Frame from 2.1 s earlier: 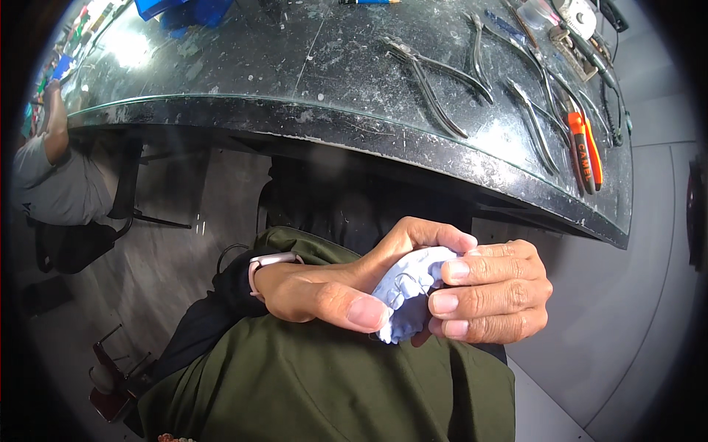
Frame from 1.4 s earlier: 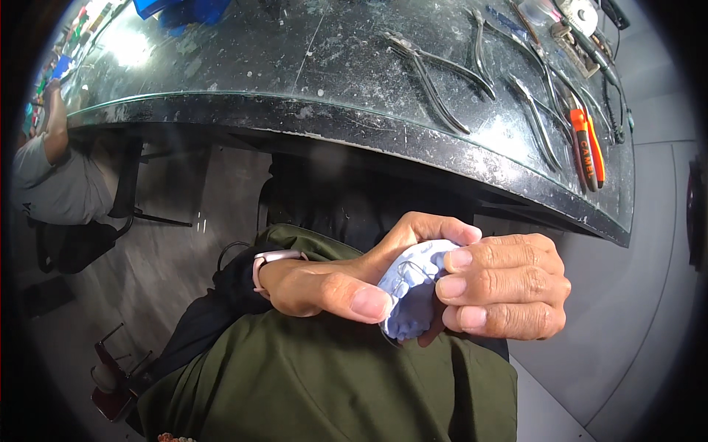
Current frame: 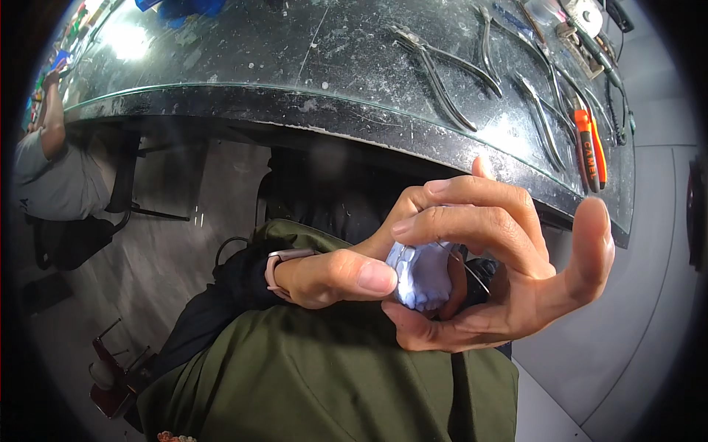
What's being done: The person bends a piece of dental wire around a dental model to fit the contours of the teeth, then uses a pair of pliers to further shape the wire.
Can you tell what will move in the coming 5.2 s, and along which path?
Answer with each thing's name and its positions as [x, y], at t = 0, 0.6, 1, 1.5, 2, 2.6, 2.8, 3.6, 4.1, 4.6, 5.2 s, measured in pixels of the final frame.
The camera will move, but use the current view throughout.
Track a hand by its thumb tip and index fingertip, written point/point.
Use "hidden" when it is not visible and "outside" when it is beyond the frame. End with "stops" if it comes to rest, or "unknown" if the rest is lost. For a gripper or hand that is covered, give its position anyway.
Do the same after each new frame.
light blue dental model: [424, 271] [425, 289] [426, 291] [426, 291] [430, 290] [428, 283] [429, 284] [406, 217] [409, 219] [408, 216] [429, 250]
bent dental wire: [403, 271] [408, 287] [410, 288] [412, 290] [416, 289] [418, 285] [417, 285] [377, 221] [381, 224] [394, 226] [428, 259]
left hand: [389, 276]/[464, 193] [380, 304]/[479, 215] [381, 325]/[485, 214] [371, 305]/[481, 222] [381, 318]/[489, 225] [395, 291]/[481, 217] [399, 286]/[482, 212] [354, 225]/[447, 128] [364, 223]/[442, 137] [377, 246]/[426, 131] [413, 275]/[461, 193]
right hand: [390, 287]/[548, 196] [389, 321]/[660, 195] [403, 275]/[668, 194] [392, 282]/[430, 230] [407, 301]/[434, 253] [405, 292]/[430, 246] [400, 295]/[440, 226] [407, 279]/[578, 225] [393, 279]/[461, 252] [404, 283]/[611, 234] [395, 293]/[642, 230]

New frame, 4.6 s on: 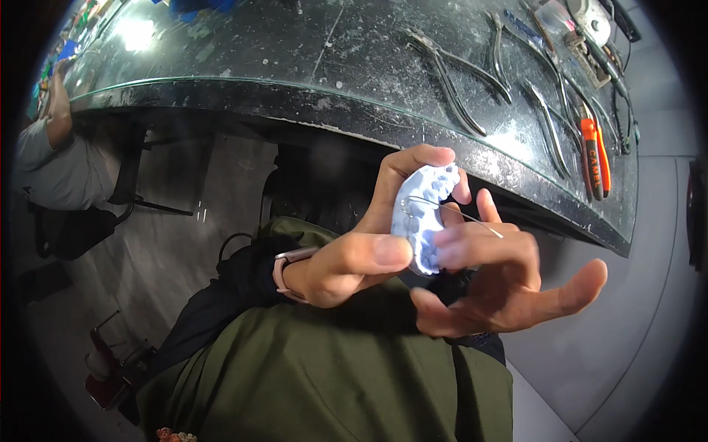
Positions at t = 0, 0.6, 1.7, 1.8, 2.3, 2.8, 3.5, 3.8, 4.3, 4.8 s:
light blue dental model: [421, 217] [441, 252] [426, 313] [429, 314] [431, 314] stops
bent dental wire: [407, 227] [439, 260] [415, 311] [420, 314] [423, 313] stops
left hand: [392, 245]/[441, 134] [425, 275]/[471, 197] [384, 327]/[487, 272] [387, 326]/[486, 275] [389, 332]/[490, 277] [392, 329]/[491, 275] [388, 331]/[492, 275] stops
right hand: [412, 284]/[616, 240] [404, 293]/[645, 238] [425, 326]/[452, 352] [416, 330]/[439, 355] [472, 309]/[446, 343] [419, 339]/[448, 355] [412, 341]/[458, 356] [410, 341]/[458, 353] [432, 328]/[464, 337] [439, 349]/[469, 352]

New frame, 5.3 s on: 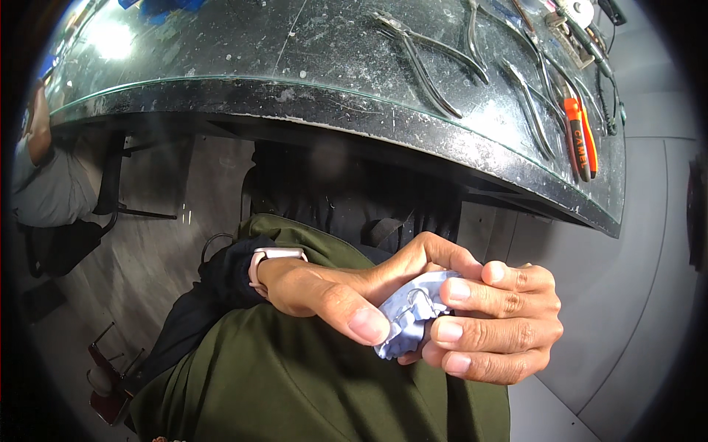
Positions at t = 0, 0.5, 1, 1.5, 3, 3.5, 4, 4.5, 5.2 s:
light blue dental model: [414, 312] [414, 312] [414, 306] [415, 311] [415, 311] [411, 254] [379, 209] [376, 198] [415, 249]
bent dental wire: [404, 312] [408, 337] [407, 306] [406, 317] [399, 319] [386, 258] [350, 210] [371, 210] [422, 264]
left hand: [367, 334]/[472, 266] [358, 333]/[474, 269] [370, 316]/[472, 260] [370, 343]/[470, 269] [360, 336]/[475, 263] [364, 256]/[464, 186] [296, 207]/[412, 131] [336, 220]/[392, 112] [418, 264]/[435, 168]
right hand: [411, 349]/[449, 352] [420, 351]/[457, 359] [451, 300]/[451, 337] [432, 344]/[452, 359] [447, 310]/[454, 340] [398, 381]/[606, 190] [364, 279]/[412, 243] [409, 275]/[451, 232] [405, 284]/[610, 165]

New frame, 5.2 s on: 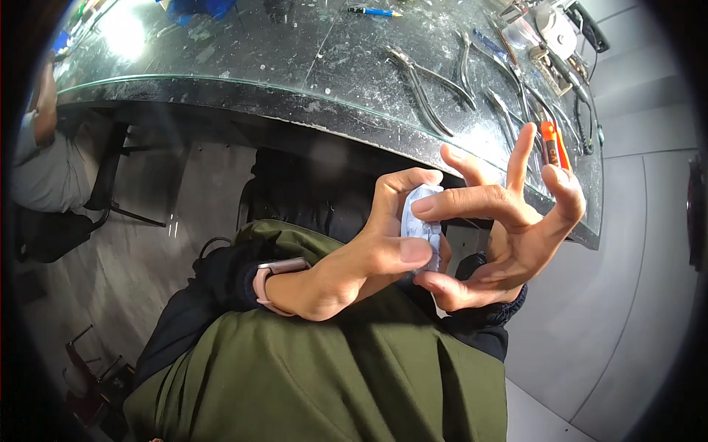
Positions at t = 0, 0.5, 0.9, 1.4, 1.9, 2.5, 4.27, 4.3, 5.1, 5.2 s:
light blue dental model: [421, 227] [437, 176] [512, 220] [500, 262] [500, 259] [466, 234] [451, 209] [448, 203] [430, 183] [428, 181]
bent dental wire: [427, 239] [439, 187] [491, 225] [479, 273] [468, 274] [454, 267] [451, 230] [446, 223] [406, 183] [405, 181]
left hand: [424, 237]/[432, 172] [441, 200]/[413, 90] [504, 241]/[412, 82] [508, 274]/[422, 185] [504, 302]/[402, 197] [515, 274]/[386, 194] [471, 247]/[395, 199] [468, 241]/[392, 189] [432, 210]/[363, 130] [431, 208]/[362, 132]
right hand: [411, 263]/[555, 148] [500, 257]/[643, 178] [509, 259]/[624, 179] [564, 267]/[599, 91] [551, 265]/[611, 105] [464, 263]/[622, 153] [451, 245]/[638, 206] [458, 250]/[641, 211] [446, 197]/[614, 213] [442, 198]/[608, 223]

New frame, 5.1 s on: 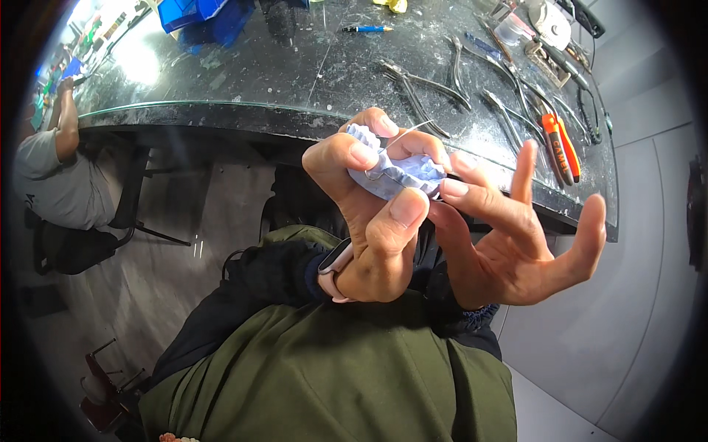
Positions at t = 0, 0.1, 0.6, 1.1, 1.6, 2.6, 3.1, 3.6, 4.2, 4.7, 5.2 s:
light blue dental model: [396, 171] [394, 170] [350, 117] [340, 63] [332, 58] [332, 58] [353, 74] [405, 146] [366, 150] [369, 160] [400, 195]
bent dental wire: [389, 179] [388, 177] [400, 126] [410, 127] [433, 156] [426, 166] [443, 124] [413, 173] [376, 177] [367, 187] [393, 218]
left hand: [414, 201]/[347, 137] [413, 199]/[346, 139] [405, 143]/[326, 79] [379, 90]/[348, 41] [420, 167]/[417, 143] [387, 112]/[304, 20] [357, 89]/[339, 50] [399, 166]/[409, 106] [339, 162]/[356, 99] [375, 193]/[358, 107] [386, 226]/[413, 147]
right hand: [436, 192]/[594, 180] [433, 193]/[587, 190] [436, 147]/[554, 159] [461, 136]/[564, 141] [472, 153]/[533, 151] [486, 131]/[469, 140] [466, 138]/[464, 138] [428, 170]/[431, 167] [392, 187]/[428, 215] [390, 209]/[443, 224] [426, 234]/[417, 193]

